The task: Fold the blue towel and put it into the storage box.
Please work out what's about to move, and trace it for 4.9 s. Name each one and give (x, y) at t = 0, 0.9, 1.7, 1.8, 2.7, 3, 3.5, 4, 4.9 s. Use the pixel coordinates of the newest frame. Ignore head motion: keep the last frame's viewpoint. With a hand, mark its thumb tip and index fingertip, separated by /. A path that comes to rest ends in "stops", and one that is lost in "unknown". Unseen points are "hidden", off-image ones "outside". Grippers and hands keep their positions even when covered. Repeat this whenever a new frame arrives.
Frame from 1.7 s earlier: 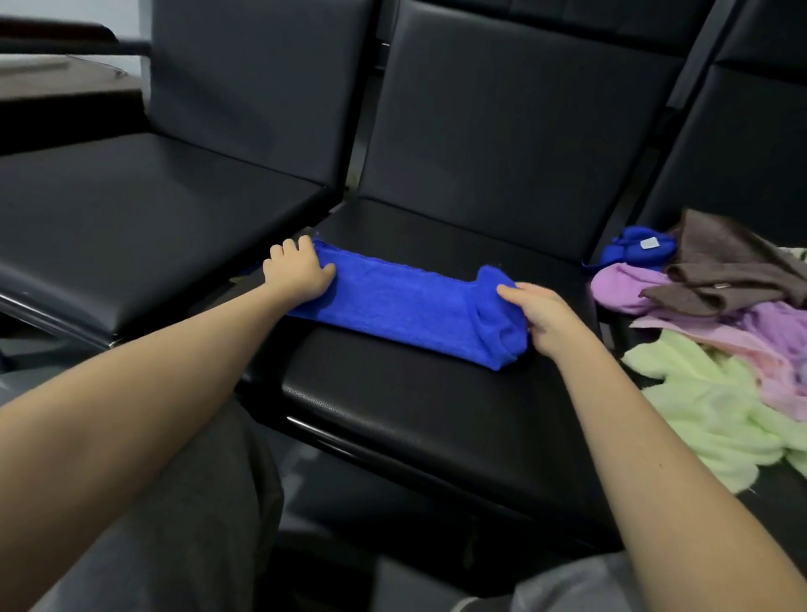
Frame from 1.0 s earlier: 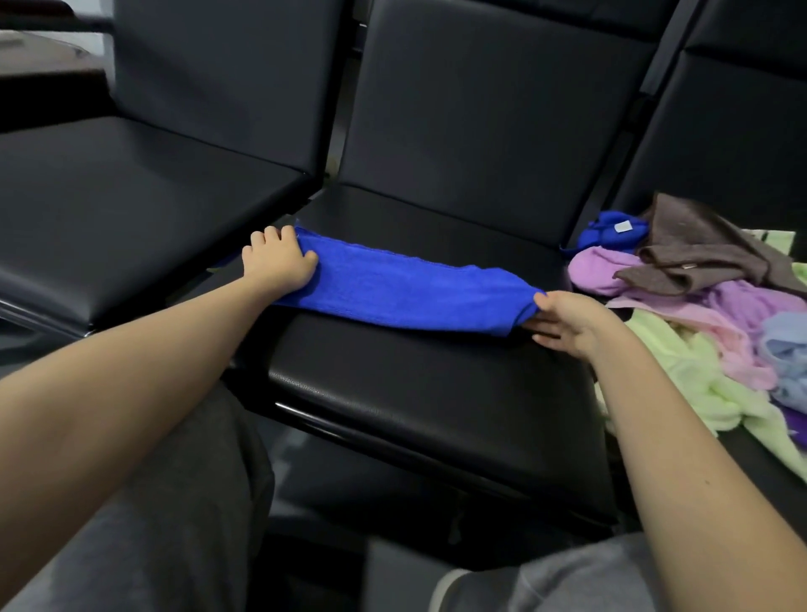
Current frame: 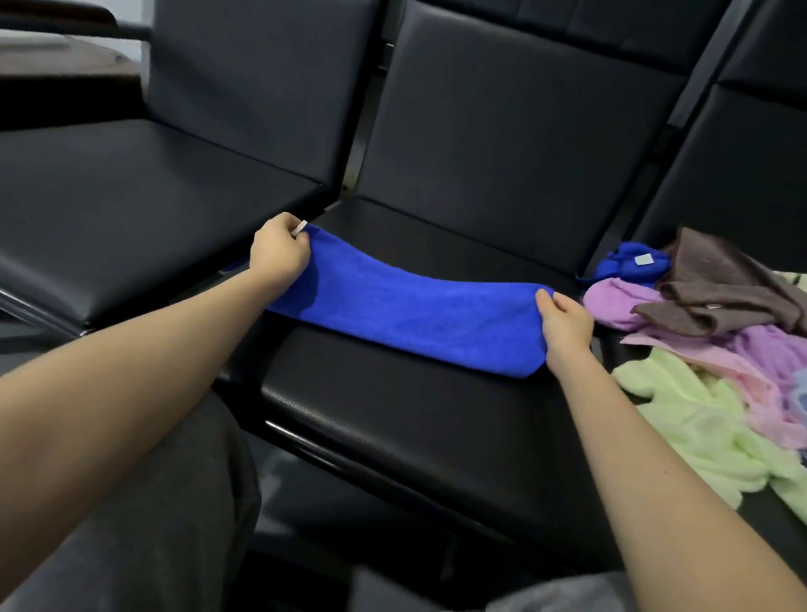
blue towel: (410, 312) (422, 318) (436, 315) (428, 303) (426, 297) (433, 299) (439, 301) (449, 328) outside
left hand: (296, 231)/(301, 228) (388, 276)/(398, 285) (401, 290)/(397, 302) (392, 263)/(394, 274) (383, 265)/(384, 254) (387, 278)/(396, 255) (414, 291)/(411, 262) (431, 312)/(422, 301) outside
right hand: (539, 296)/(533, 299) (473, 351)/(468, 318) (493, 315)/(475, 314) (499, 292)/(486, 298) (483, 299)/(498, 271) (485, 318)/(461, 305) (484, 315)/(501, 293) (482, 328)/(479, 317) outside

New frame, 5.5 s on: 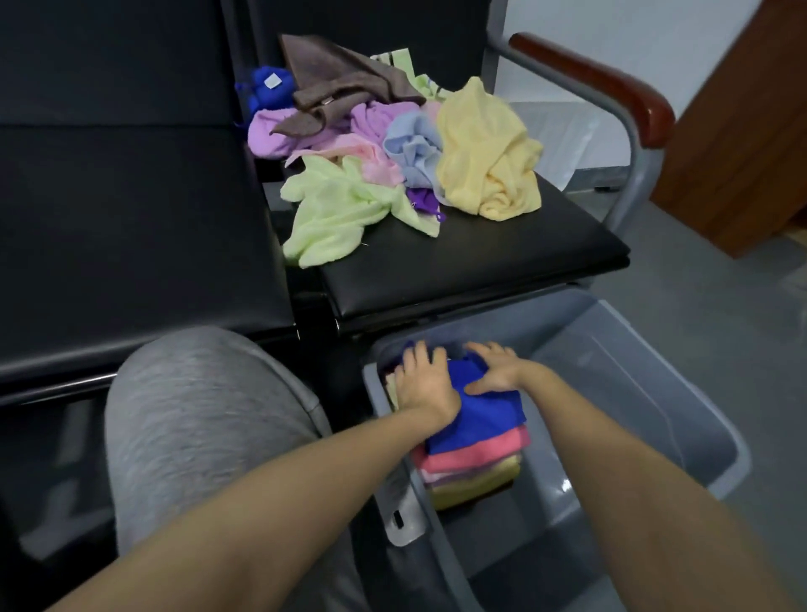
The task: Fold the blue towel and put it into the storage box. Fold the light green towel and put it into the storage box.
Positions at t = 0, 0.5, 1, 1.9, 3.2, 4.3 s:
blue towel: (473, 406) (446, 406) (432, 384) (432, 384) (432, 384) hidden
light green towel: (340, 208) (340, 208) (340, 208) (338, 239) (116, 142) outside
left hand: (448, 385)/(433, 345) (444, 437)/(432, 395) (418, 301)/(414, 298) (337, 225)/(343, 221) (43, 78)/(77, 92) (28, 277)/(31, 285)
right hand: (464, 389)/(471, 342) (448, 433)/(439, 379) (414, 297)/(406, 302) (369, 224)/(351, 216) (98, 122)/(79, 121) (51, 216)/outside

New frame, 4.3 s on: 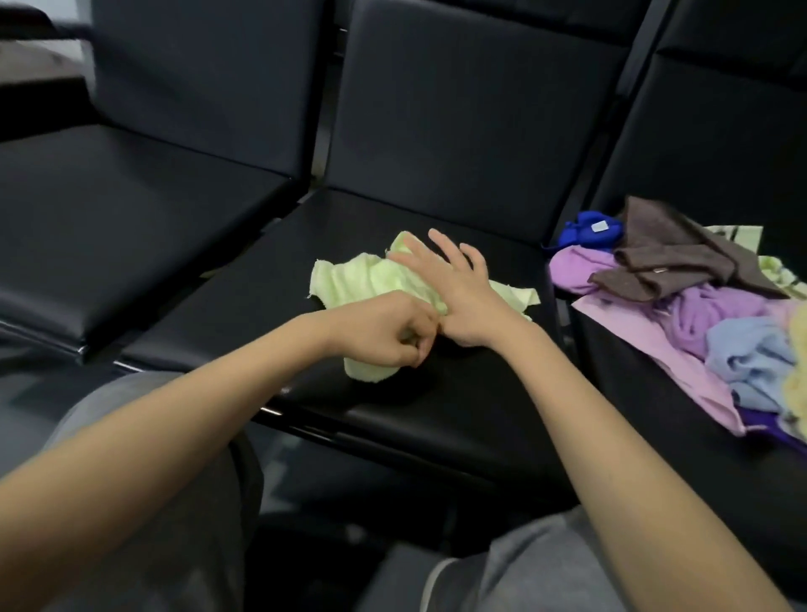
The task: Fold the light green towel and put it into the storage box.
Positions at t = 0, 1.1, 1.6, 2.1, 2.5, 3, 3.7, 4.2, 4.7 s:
light green towel: (391, 288) (398, 295) (430, 294) (384, 292) (387, 296) (412, 294) (425, 311) (434, 295) (431, 273)
left hand: (409, 353)/(412, 363) (332, 248)/(361, 228) (306, 243)/(324, 245) (446, 342)/(524, 331) (413, 323)/(431, 321) (395, 229)/(394, 244) (377, 308)/(361, 288) (416, 295)/(413, 275) (387, 288)/(384, 264)
right hand: (434, 308)/(388, 250) (485, 289)/(461, 289) (542, 250)/(529, 256) (437, 251)/(433, 260) (480, 271)/(465, 251) (510, 283)/(480, 267) (492, 284)/(489, 295) (491, 228)/(489, 228) (506, 197)/(489, 190)

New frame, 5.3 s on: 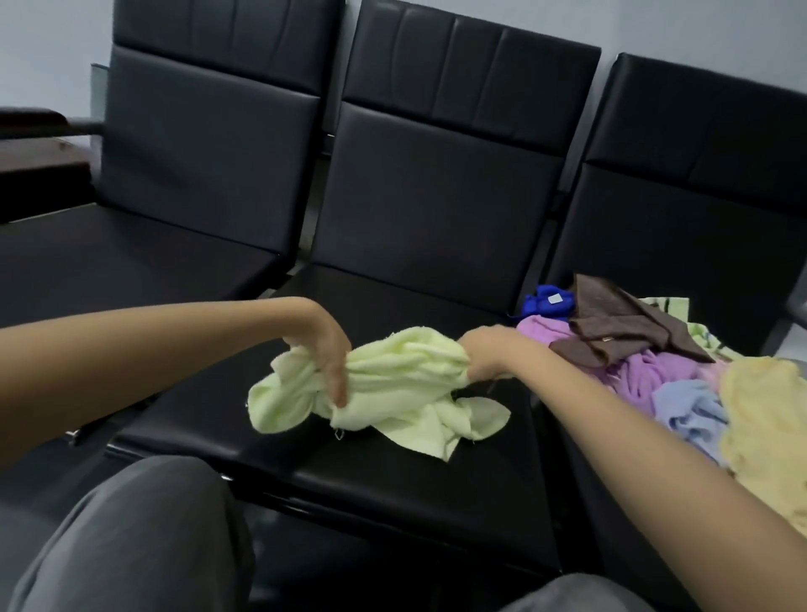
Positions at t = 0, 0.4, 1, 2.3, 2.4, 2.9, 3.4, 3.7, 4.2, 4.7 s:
light green towel: (391, 385) (445, 225) (394, 402) (383, 449) (382, 452) (375, 451) (375, 454) (396, 391) (421, 323) (441, 203)
left hand: (336, 411)/(336, 401) (409, 107)/(402, 91) unknown
right hand: (456, 381)/(466, 372) (563, 132)/(557, 97) (509, 429)/(493, 428) (466, 344)/(463, 347) (465, 345)/(462, 346) (463, 367)/(454, 359) (473, 379)/(475, 374) (507, 278)/(512, 269) (559, 257)/(554, 251) (583, 133)/(591, 113)

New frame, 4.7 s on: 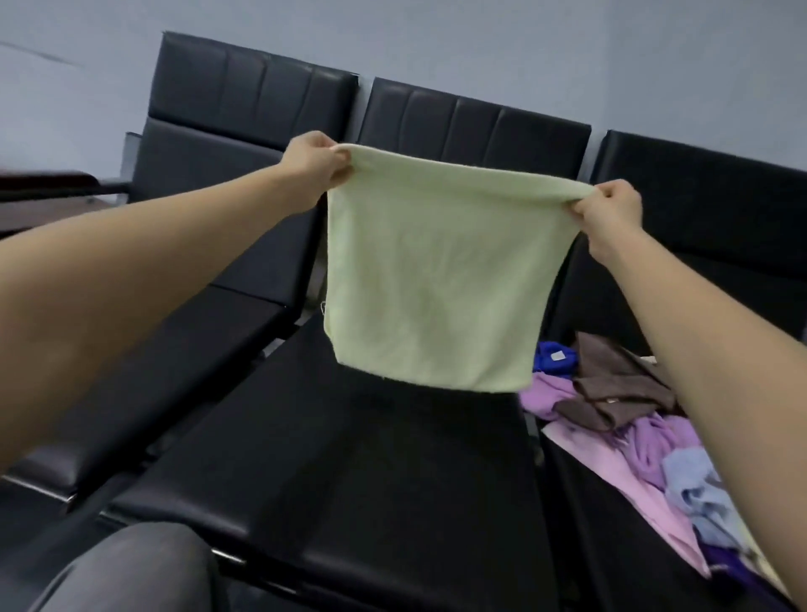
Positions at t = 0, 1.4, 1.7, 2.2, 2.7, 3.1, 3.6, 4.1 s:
light green towel: (444, 271) (393, 437) (370, 409) (382, 439) (385, 444) (381, 443) (386, 433) (385, 438)
left hand: (345, 157)/(339, 155) (379, 429)/(384, 408) (377, 414)/(360, 390) (318, 526)/(341, 444) (361, 482)/(352, 440) (319, 460)/(322, 450) (341, 479)/(340, 439) (357, 468)/(333, 440)
right hand: (578, 210)/(584, 194) (470, 437)/(465, 414) (415, 447)/(399, 433) (393, 470)/(402, 437) (392, 456)/(394, 459) (393, 454)/(397, 461) (348, 520)/(357, 481) (363, 452)/(373, 471)

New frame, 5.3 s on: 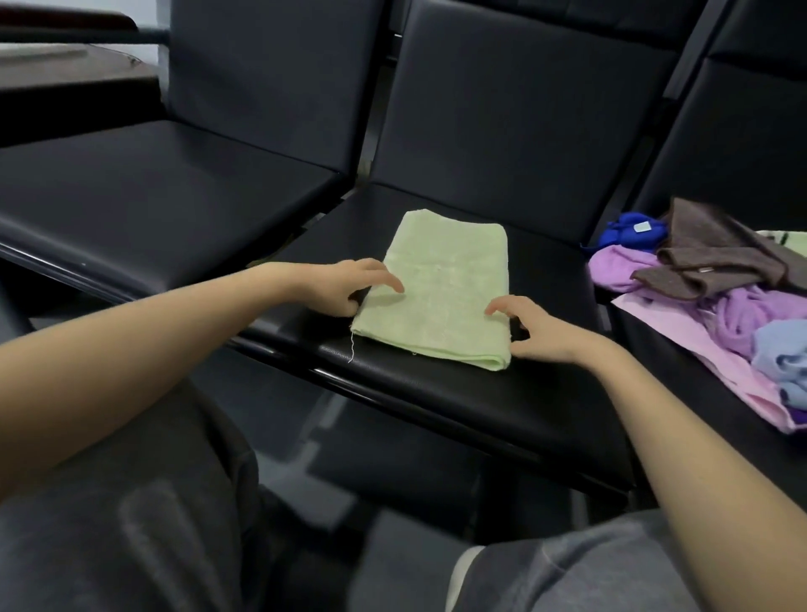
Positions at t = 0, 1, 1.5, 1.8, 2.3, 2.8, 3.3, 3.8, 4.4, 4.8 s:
light green towel: (441, 290) (446, 282) (450, 275) (450, 282) (503, 293) (789, 415) outside outside outside outside
left hand: (346, 305)/(401, 296) (413, 249)/(410, 255) (417, 234)/(411, 235) (422, 257)/(408, 248) (482, 249)/(479, 260) (758, 339)/(761, 359) outside outside/(783, 575) outside (786, 611)/(769, 567)
right hand: (505, 353)/(482, 317) (496, 279)/(494, 280) (505, 254)/(507, 251) (484, 267)/(497, 274) (556, 261)/(556, 265) outside outside outside outside outside/(751, 605)

